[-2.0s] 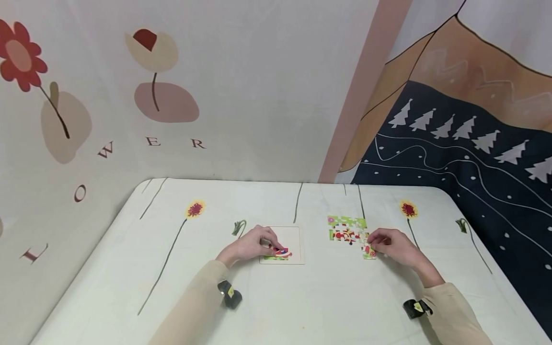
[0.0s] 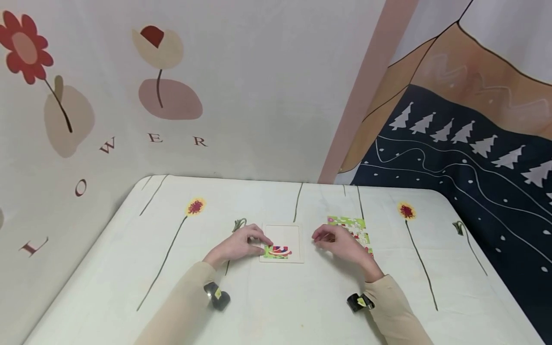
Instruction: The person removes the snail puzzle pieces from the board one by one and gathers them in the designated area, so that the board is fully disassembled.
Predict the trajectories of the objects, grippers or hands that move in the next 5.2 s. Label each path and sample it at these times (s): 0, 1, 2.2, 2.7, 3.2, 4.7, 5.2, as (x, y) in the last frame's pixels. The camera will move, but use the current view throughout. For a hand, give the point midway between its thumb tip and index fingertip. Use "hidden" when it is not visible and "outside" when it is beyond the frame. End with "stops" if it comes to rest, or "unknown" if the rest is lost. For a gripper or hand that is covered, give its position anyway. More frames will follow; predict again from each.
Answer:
red and purple striped puzzle piece: (281, 252) (281, 252) (281, 252) (286, 250) (292, 250) (329, 252) (343, 250)
right hand: (307, 242) (280, 250) (279, 248) (284, 246) (291, 245) (328, 247) (342, 246)

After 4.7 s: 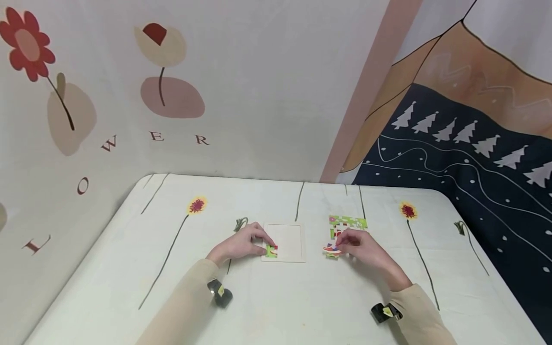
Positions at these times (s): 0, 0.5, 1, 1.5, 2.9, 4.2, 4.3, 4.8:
red and purple striped puzzle piece: (331, 251) (345, 250) (353, 251) (353, 251) hidden (353, 252) stops
right hand: (330, 247) (344, 245) (350, 246) (349, 246) (328, 244) (274, 244) (272, 243) (266, 247)

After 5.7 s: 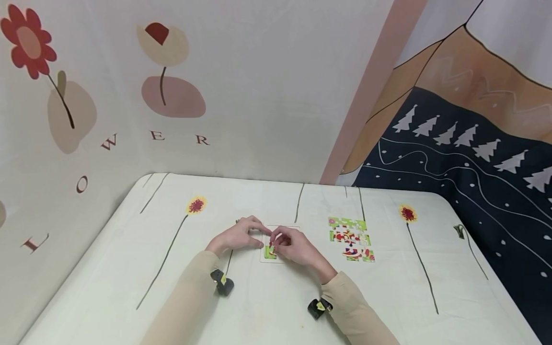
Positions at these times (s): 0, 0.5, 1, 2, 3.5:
green corner puzzle piece: (270, 252) (270, 253) (277, 255) (299, 253) (335, 252)
right hand: (266, 246) (266, 246) (273, 248) (298, 245) (330, 245)

